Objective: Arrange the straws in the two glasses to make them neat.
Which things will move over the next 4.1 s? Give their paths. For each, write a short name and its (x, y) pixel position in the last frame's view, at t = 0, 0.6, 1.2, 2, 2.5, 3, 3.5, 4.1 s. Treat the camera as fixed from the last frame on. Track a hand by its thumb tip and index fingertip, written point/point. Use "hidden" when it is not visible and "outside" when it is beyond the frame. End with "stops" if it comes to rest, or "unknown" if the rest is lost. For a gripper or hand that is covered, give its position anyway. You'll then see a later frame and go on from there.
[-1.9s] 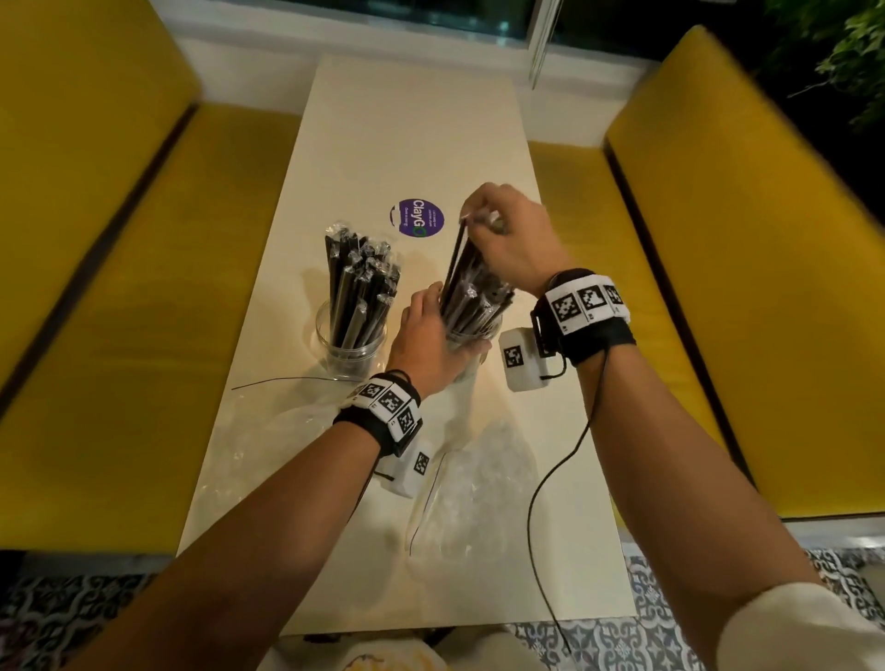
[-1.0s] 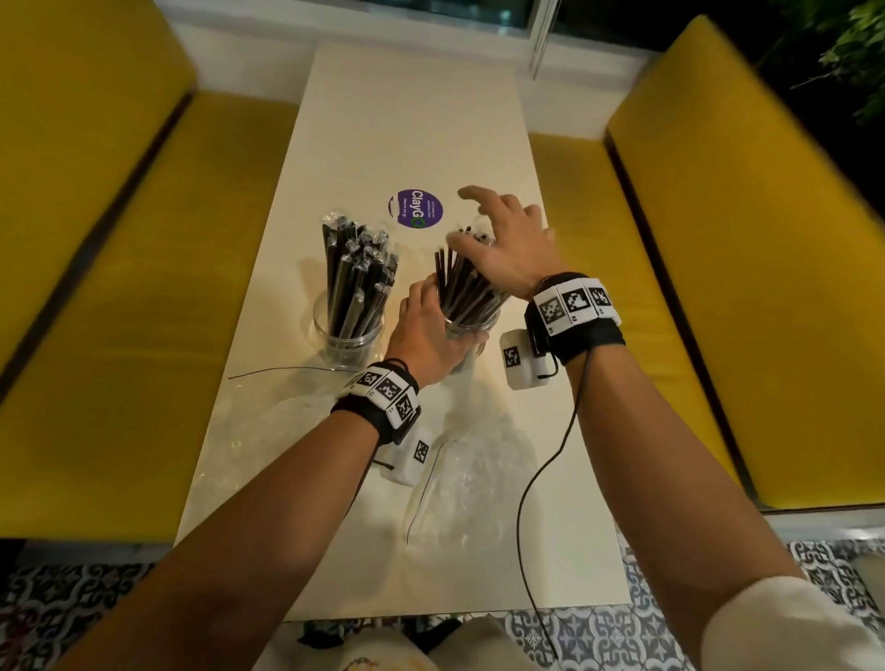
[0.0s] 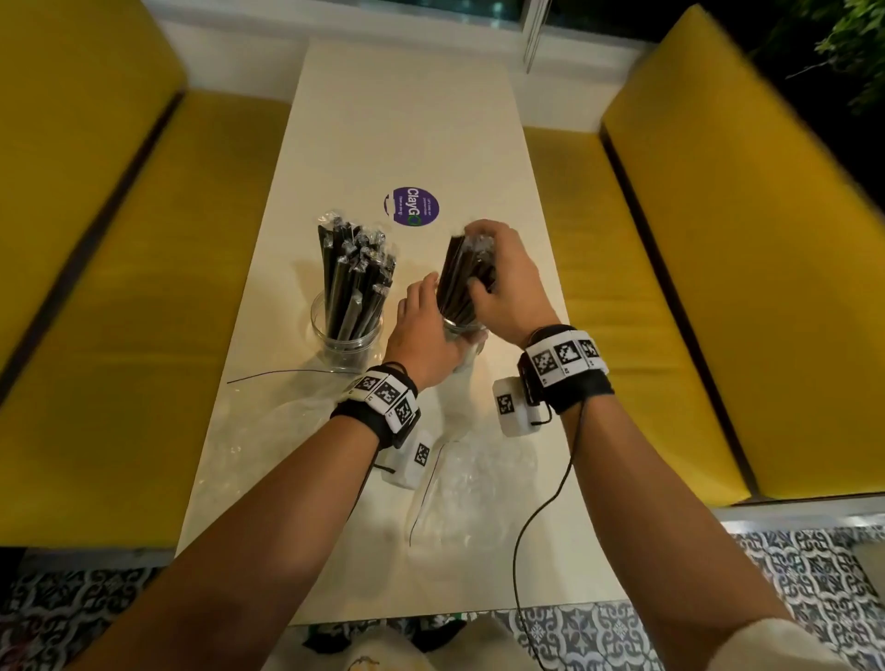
right hand: (475, 289)/(473, 231) (422, 279)/(438, 223) (439, 269)/(450, 218) (474, 221)/(467, 234) (454, 246)/(443, 215) (483, 250)/(498, 206) (455, 276)/(474, 210) (448, 261)/(469, 211)

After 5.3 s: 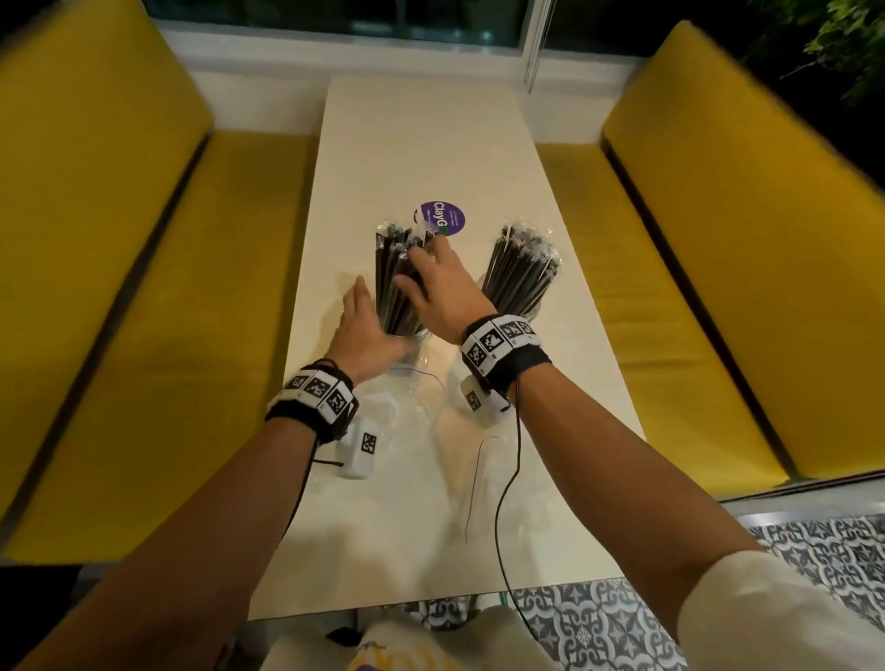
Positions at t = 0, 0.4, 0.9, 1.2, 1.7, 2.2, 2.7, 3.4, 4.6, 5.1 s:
left hand: (423, 336)/(363, 279) (435, 337)/(390, 299) (432, 341)/(380, 303) (429, 338)/(387, 315) (434, 344)/(391, 302) (431, 341)/(387, 299) (431, 339)/(378, 299) stops
right hand: (396, 280)/(410, 273) (391, 259)/(414, 225) (384, 244)/(403, 219) (399, 225)/(402, 223) (399, 227)/(392, 231) (401, 302)/(403, 230) (376, 255)/(378, 219) (374, 256)/(368, 217) (408, 263)/(430, 250) (389, 266)/(400, 241)

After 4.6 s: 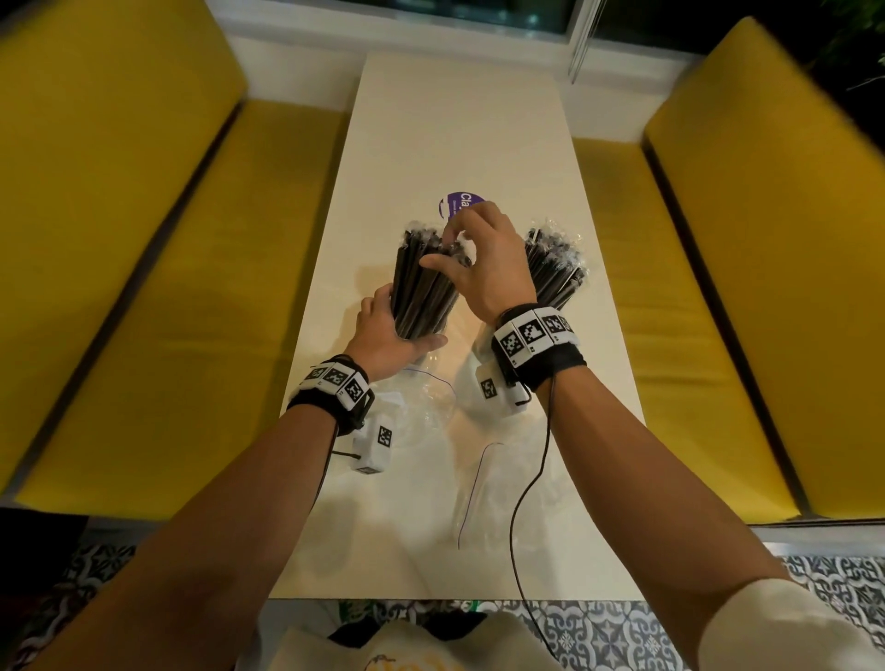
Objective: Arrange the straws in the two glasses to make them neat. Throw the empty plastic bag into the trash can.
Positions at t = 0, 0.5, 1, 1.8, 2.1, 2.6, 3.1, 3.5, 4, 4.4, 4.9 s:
clear empty plastic bag: (402, 421) (402, 421) (402, 421) (402, 421) (402, 421) (402, 421) (419, 446) (449, 457) (421, 447) (393, 406) (410, 406)
clear empty plastic bag: (516, 497) (516, 497) (516, 497) (516, 497) (516, 497) (516, 497) (505, 502) (490, 429) (448, 447) (405, 406) (416, 409)
left hand: (444, 339)/(398, 288) (442, 337)/(395, 289) (444, 339)/(397, 288) (445, 339)/(396, 287) (453, 336)/(402, 286) (399, 346)/(356, 309) (436, 448)/(421, 424) (469, 450)/(453, 411) (416, 416)/(420, 397) (383, 410)/(391, 403) (429, 380)/(406, 370)
right hand: (427, 259)/(452, 247) (407, 260)/(421, 235) (415, 240)/(399, 228) (411, 247)/(402, 231) (412, 242)/(404, 223) (477, 282)/(466, 286) (506, 495)/(501, 467) (488, 432)/(498, 403) (459, 421)/(453, 384) (417, 435)/(428, 381) (423, 403)/(430, 415)

